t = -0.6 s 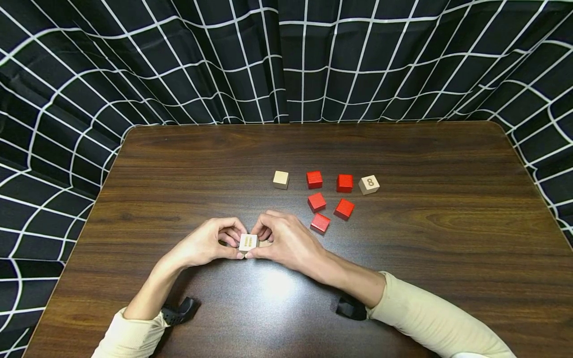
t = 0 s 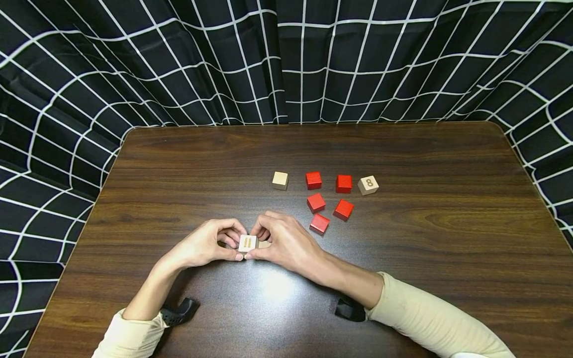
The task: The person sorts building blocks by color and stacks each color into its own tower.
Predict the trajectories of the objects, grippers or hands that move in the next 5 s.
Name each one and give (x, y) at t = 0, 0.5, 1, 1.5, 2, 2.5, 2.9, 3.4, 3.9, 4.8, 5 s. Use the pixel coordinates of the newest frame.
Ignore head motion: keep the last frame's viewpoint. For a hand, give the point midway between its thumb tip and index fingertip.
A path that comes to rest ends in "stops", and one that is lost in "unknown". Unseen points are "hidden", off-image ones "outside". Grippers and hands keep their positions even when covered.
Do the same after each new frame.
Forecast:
right hand: (254, 248) (254, 250) (253, 250) (256, 242) (268, 222) (282, 210) (292, 205) (304, 199) (321, 189) (352, 181) (359, 181)

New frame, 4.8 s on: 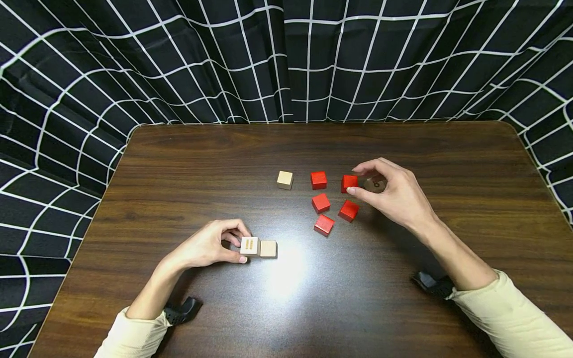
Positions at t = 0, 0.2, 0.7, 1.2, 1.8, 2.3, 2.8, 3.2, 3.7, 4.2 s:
right hand: (359, 181) (365, 182) (375, 183) (382, 182) (384, 183) (384, 186) stops

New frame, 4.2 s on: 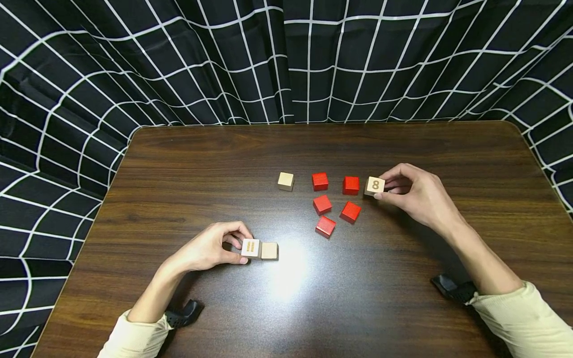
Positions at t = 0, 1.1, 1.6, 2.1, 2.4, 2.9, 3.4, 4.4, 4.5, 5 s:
wooden block with number 8: (375, 186) (364, 191) (351, 195) (339, 200) (332, 205) (322, 210) (306, 218) (282, 233) (280, 235) (274, 239)
right hand: (383, 188) (374, 194) (361, 198) (350, 204) (341, 207) (331, 214) (317, 222) (292, 238) (289, 240) (283, 245)

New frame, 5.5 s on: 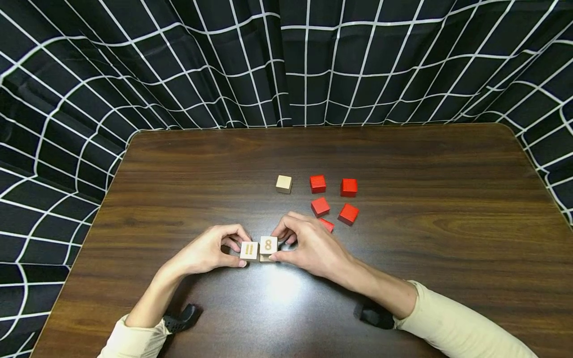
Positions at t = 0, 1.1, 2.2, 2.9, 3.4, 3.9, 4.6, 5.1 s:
right hand: (278, 250) (275, 256) (275, 234) (285, 204) (293, 190) (293, 180) (292, 183) (291, 187)

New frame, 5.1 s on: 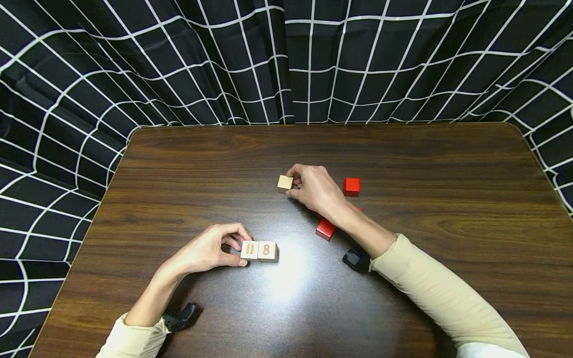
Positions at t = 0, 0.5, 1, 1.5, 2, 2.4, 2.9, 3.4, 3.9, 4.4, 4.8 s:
plain wooden block: (285, 184) (283, 186) (281, 189) (279, 195) (275, 201) (275, 204) (274, 209) (269, 219) (264, 229) (260, 237) (257, 243)
right hand: (293, 186) (294, 187) (292, 190) (288, 199) (285, 206) (285, 208) (284, 212) (279, 222) (275, 231) (272, 242) (268, 248)

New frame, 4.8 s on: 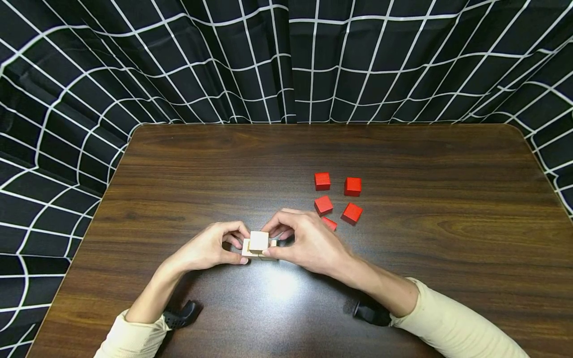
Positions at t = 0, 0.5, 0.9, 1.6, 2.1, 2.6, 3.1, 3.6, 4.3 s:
left hand: (254, 253) (255, 254) (255, 254) (256, 252) (258, 247) (260, 235) (285, 226) (319, 237) (335, 234)
right hand: (270, 246) (267, 249) (267, 249) (270, 244) (286, 233) (302, 228) (321, 223) (343, 220) (349, 223)

